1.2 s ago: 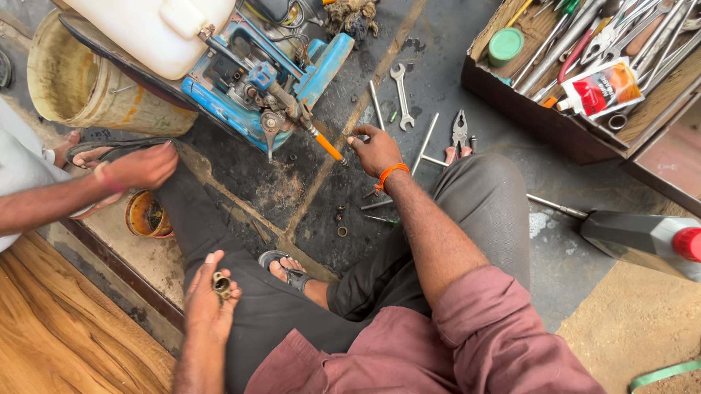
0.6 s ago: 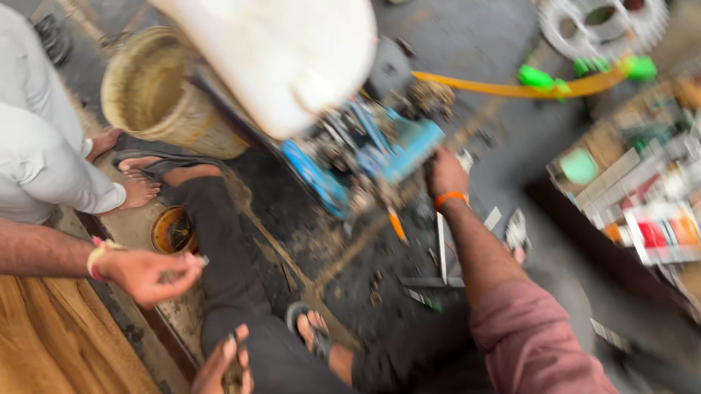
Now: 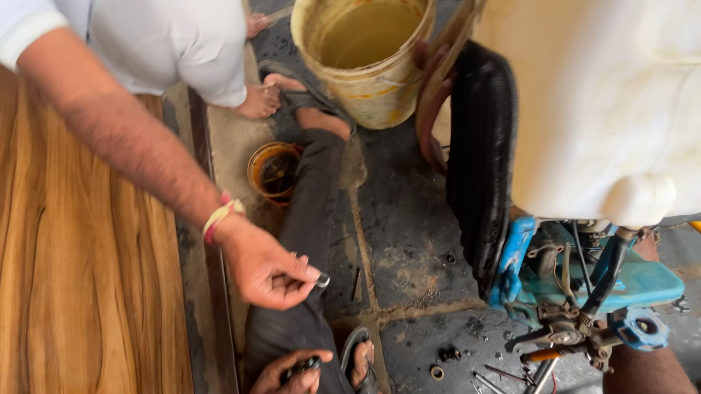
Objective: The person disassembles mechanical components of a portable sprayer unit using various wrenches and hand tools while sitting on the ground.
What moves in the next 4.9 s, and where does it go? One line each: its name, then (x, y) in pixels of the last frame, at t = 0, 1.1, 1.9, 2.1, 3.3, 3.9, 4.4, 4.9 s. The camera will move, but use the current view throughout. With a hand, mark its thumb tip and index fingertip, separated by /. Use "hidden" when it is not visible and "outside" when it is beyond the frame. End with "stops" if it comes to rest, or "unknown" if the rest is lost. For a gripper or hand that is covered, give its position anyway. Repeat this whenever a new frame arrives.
brass valve housing: hidden hidden (313, 389) (331, 381) (373, 374) (374, 376) (377, 381) (407, 380)
thin silver ring: (322, 280) (322, 280) (322, 280) (322, 280) (380, 228) (410, 314) (423, 352) (423, 352)
thin silver ring: hidden hidden hidden hidden hidden (389, 340) (409, 352) (425, 361)
left hand: (306, 372)/(322, 358) (319, 169)/(320, 177) (330, 353)/(341, 344) (344, 350)/(353, 338) (383, 347)/(391, 342) (385, 356)/(393, 346) (392, 360)/(397, 354) (421, 363)/(415, 358)
right hand: (633, 288)/(641, 285) (586, 258)/(588, 247) (636, 293)/(636, 289) (558, 370)/(553, 369) (389, 213)/(373, 200) (435, 347)/(437, 340) outside (442, 388)/(436, 377)

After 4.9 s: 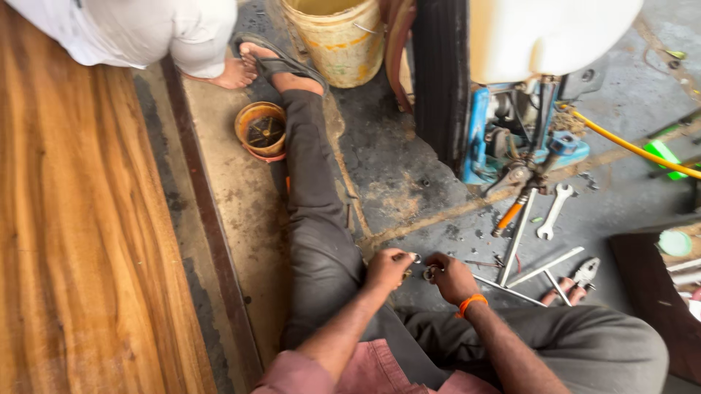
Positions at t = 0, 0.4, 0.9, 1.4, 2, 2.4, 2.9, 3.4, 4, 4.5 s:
brass valve housing: (405, 273) hidden hidden hidden (364, 254) (381, 252) (381, 270) (384, 273) (387, 262) (387, 263)
thin silver ring: (416, 258) (405, 272) stops
black rubber seal ring: hidden (399, 278) (399, 278) (399, 278) (405, 265) (410, 255) (455, 257) (480, 274) (476, 272) (482, 272)
dark seal ring: hidden hidden hidden hidden hidden hidden (446, 282) (463, 300) (461, 289) (460, 294)
left hand: (414, 254)/(409, 255) (397, 234)/(390, 234) (342, 177)/(334, 167) (345, 179)/(338, 170) (372, 234)/(371, 239) (392, 243)/(390, 243) (390, 248)/(393, 243) (386, 252)/(388, 252) stops
right hand: (434, 272)/(428, 267) (432, 259)/(433, 247) (455, 271)/(457, 264) (461, 271)/(462, 265) (394, 281)/(385, 271) (410, 254)/(406, 250) (459, 257)/(440, 251) (479, 274)/(468, 267) (477, 266)/(463, 253) (491, 251)/(451, 240)

